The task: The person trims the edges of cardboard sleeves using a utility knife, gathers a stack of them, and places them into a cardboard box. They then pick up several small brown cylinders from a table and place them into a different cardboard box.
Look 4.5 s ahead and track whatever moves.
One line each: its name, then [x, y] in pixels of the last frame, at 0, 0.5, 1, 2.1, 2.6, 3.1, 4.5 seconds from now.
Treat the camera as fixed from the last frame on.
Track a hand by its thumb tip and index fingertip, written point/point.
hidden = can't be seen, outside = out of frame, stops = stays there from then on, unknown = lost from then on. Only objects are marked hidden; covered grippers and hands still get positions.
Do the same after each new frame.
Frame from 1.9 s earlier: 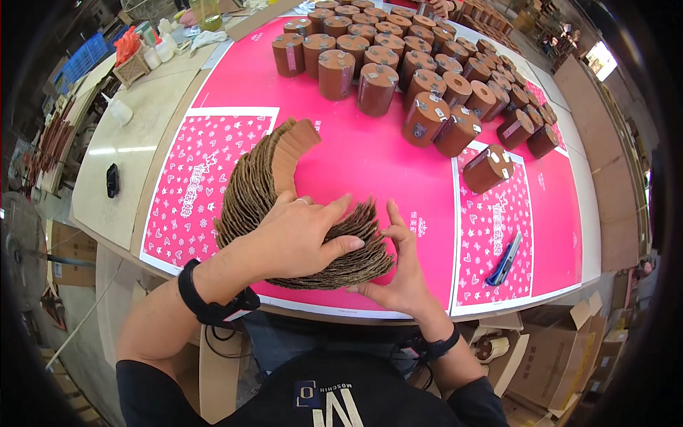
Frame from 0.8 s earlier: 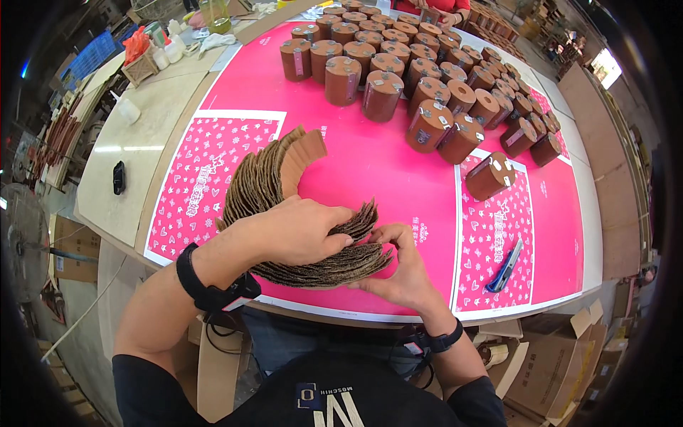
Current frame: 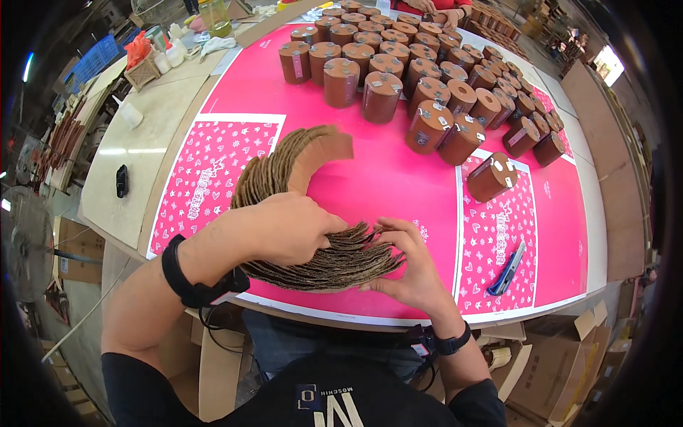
left hand: [321, 244]/[337, 231] [331, 244]/[338, 226] [337, 241]/[344, 218] [341, 241]/[336, 229] [335, 251]/[334, 225] [331, 240]/[336, 223] [343, 304]/[354, 212]
right hand: [359, 291]/[374, 246] [356, 290]/[376, 242] [348, 291]/[369, 237] [339, 297]/[361, 248] [338, 299]/[357, 255] [345, 295]/[368, 250] [355, 297]/[372, 225]

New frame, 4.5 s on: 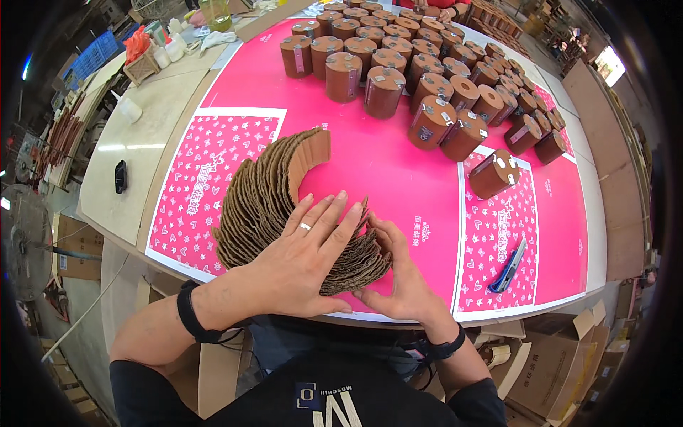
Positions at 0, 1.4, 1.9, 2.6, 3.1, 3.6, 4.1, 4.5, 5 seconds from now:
stack of brown cardboard sleeves: [280, 226] [277, 231] [274, 235] [296, 243] [308, 209] [315, 201] [322, 177] [319, 211] [311, 191]
left hand: [344, 302]/[356, 208] [335, 294]/[342, 230] [328, 290]/[345, 222] [324, 268]/[321, 220] [304, 238]/[284, 182] [306, 215]/[282, 177] [306, 186]/[286, 163] [322, 236]/[315, 190] [283, 210]/[271, 181]
right hand: [356, 294]/[374, 221] [354, 289]/[372, 217] [354, 297]/[368, 209] [372, 272]/[373, 227] [357, 218]/[371, 188] [363, 201]/[375, 173] [356, 170]/[374, 157] [339, 238]/[335, 176] [320, 207]/[348, 158]

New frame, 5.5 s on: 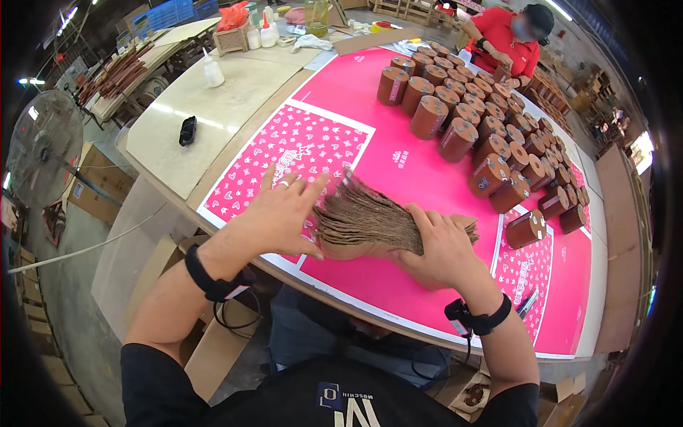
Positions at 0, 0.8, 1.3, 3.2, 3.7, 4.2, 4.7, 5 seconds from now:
stack of brown cardboard sleeves: [386, 225] [394, 226] [394, 224] [399, 222] [393, 229] [372, 242] [372, 229] [391, 244]
left hand: [318, 253]/[323, 173] [343, 233]/[347, 203] [329, 250]/[365, 210] [361, 228]/[342, 192] [357, 228]/[339, 187] [332, 250]/[321, 231] [301, 259]/[311, 257] [324, 295]/[319, 240]
right hand: [397, 255]/[414, 206] [385, 262]/[401, 198] [382, 258]/[390, 198] [384, 219]/[411, 195] [386, 236]/[411, 192] [370, 247]/[374, 209] [326, 282]/[331, 258] [355, 306]/[370, 279]

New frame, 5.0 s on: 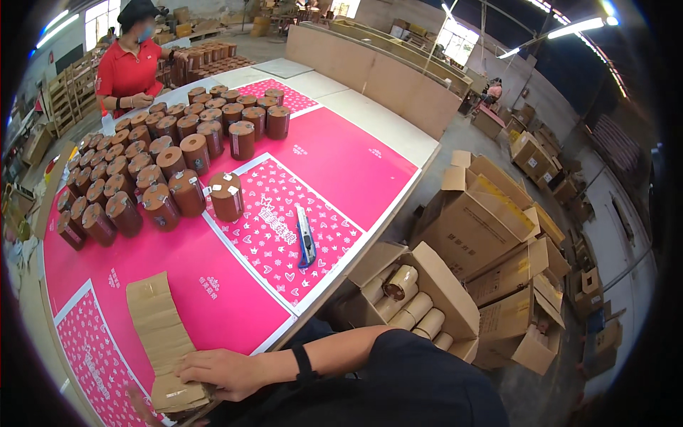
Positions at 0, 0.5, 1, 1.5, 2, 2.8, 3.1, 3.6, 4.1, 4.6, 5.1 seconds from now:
stack of brown cardboard sleeves: [165, 344] [187, 351] [170, 332] [168, 354] [143, 324] [110, 351] [123, 361] [166, 356] [176, 365] [171, 357] [168, 365]
left hand: [196, 413]/[140, 398] [244, 401]/[196, 388] [170, 331]/[164, 332] [137, 352]/[138, 348] [142, 344]/[121, 335] [109, 364]/[100, 346] [107, 369]/[109, 354] [184, 420]/[112, 400] [197, 381]/[162, 332] [201, 365]/[155, 317] [217, 361]/[166, 313]
right hand: [214, 396]/[184, 380] [228, 391]/[214, 361] [182, 311]/[183, 306] [222, 391]/[174, 326] [149, 335]/[149, 281] [166, 387]/[124, 299] [192, 411]/[128, 330] [184, 356]/[163, 332] [192, 277]/[183, 275] [209, 278]/[196, 276] [220, 349]/[190, 297]

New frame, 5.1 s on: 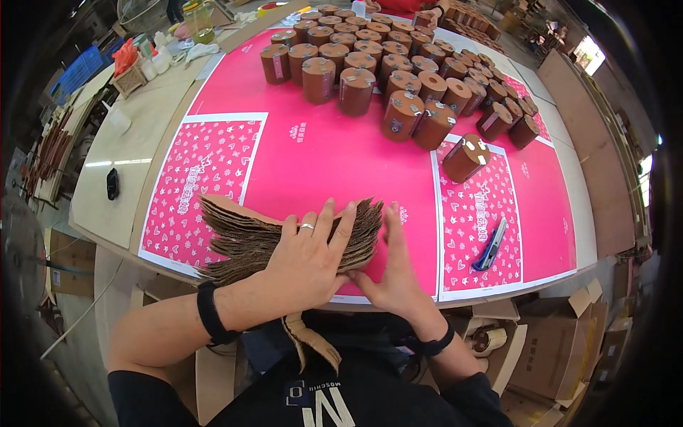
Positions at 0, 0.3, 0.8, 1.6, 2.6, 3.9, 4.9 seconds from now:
stack of brown cardboard sleeves: [293, 243] [292, 235] [312, 210] [305, 208] [308, 207] [315, 203] [315, 204]
left hand: [343, 278]/[346, 205] [342, 257]/[358, 197] [345, 267]/[380, 194] [341, 260]/[380, 192] [348, 246]/[375, 186] [354, 247]/[372, 188] [355, 254]/[379, 196]
right hand: [356, 271]/[382, 211] [365, 270]/[371, 241] [371, 263]/[385, 247] [366, 272]/[373, 265] [370, 249]/[390, 226] [379, 247]/[394, 230] [376, 245]/[394, 217]

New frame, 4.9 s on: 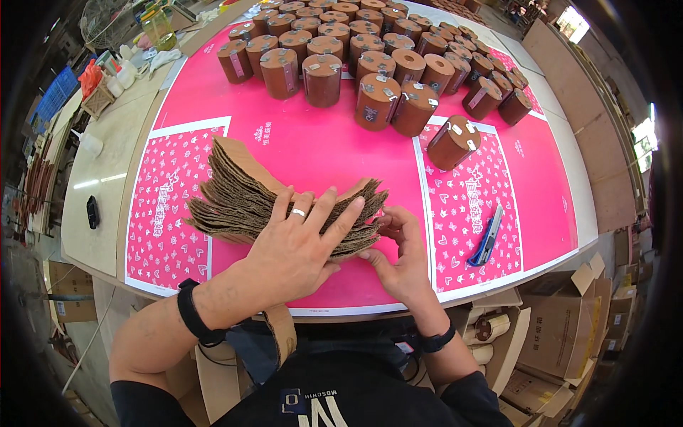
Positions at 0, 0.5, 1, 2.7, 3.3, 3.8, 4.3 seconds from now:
left hand: [337, 263]/[357, 200] [338, 260]/[372, 227] [319, 267]/[342, 245] [321, 260]/[342, 240] [325, 261]/[343, 236] [324, 258]/[345, 241] [329, 257]/[351, 239]
right hand: [360, 251]/[377, 218] [361, 254]/[379, 229] [382, 232]/[391, 204] [390, 225]/[389, 219] [375, 234]/[369, 231] [378, 220]/[384, 193] [380, 230]/[380, 218]

